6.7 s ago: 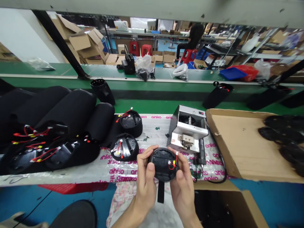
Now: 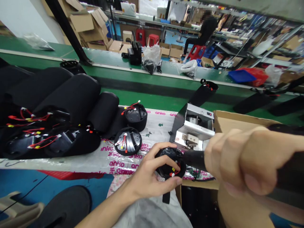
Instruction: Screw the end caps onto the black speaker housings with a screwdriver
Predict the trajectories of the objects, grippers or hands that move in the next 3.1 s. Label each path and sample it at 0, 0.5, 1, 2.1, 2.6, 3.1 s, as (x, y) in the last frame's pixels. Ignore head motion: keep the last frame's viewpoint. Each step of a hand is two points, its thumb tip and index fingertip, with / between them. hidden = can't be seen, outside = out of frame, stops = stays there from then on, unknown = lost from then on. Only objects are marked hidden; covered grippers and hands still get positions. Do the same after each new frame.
black electric screwdriver: hidden hidden (287, 157) hidden hidden (232, 190)
left hand: (181, 177)/(178, 170) (175, 157)/(174, 150) (179, 175)/(162, 143) (182, 182)/(162, 145) (183, 183)/(162, 145) (184, 184)/(163, 145)

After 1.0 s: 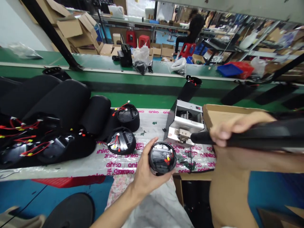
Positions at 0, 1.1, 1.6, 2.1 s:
black electric screwdriver: (247, 137) hidden hidden (203, 170)
left hand: (172, 168)/(154, 140) (176, 175)/(154, 142) stops

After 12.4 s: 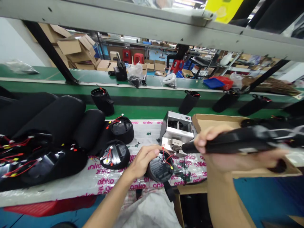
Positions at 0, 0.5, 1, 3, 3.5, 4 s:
black cylindrical speaker housing: (161, 167) (159, 168) (164, 168) (155, 159) stops
black electric screwdriver: hidden (202, 140) hidden (222, 138) (219, 139) (186, 158)
left hand: (160, 147)/(169, 154) (150, 167)/(154, 152) (156, 157)/(167, 153) (164, 173)/(147, 145) (166, 177)/(148, 146) (166, 178)/(149, 146)

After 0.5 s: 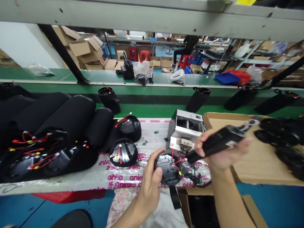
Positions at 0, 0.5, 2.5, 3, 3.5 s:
black cylindrical speaker housing: (168, 168) (173, 168) (163, 159) stops
black electric screwdriver: (218, 142) hidden (246, 142) (240, 142) (207, 165)
left hand: (158, 167)/(162, 152) (165, 158)/(176, 154) (172, 174)/(155, 144) (175, 178)/(156, 145) (175, 179)/(157, 145)

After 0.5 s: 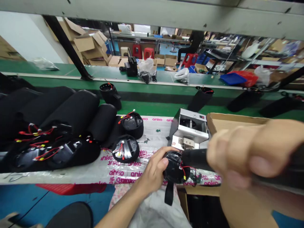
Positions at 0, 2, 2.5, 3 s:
black cylindrical speaker housing: (175, 167) (165, 158) stops
black electric screwdriver: hidden (255, 143) (247, 143) (218, 164)
left hand: (167, 156)/(178, 153) (174, 173)/(157, 143) (176, 177)/(158, 144) (177, 177)/(159, 144)

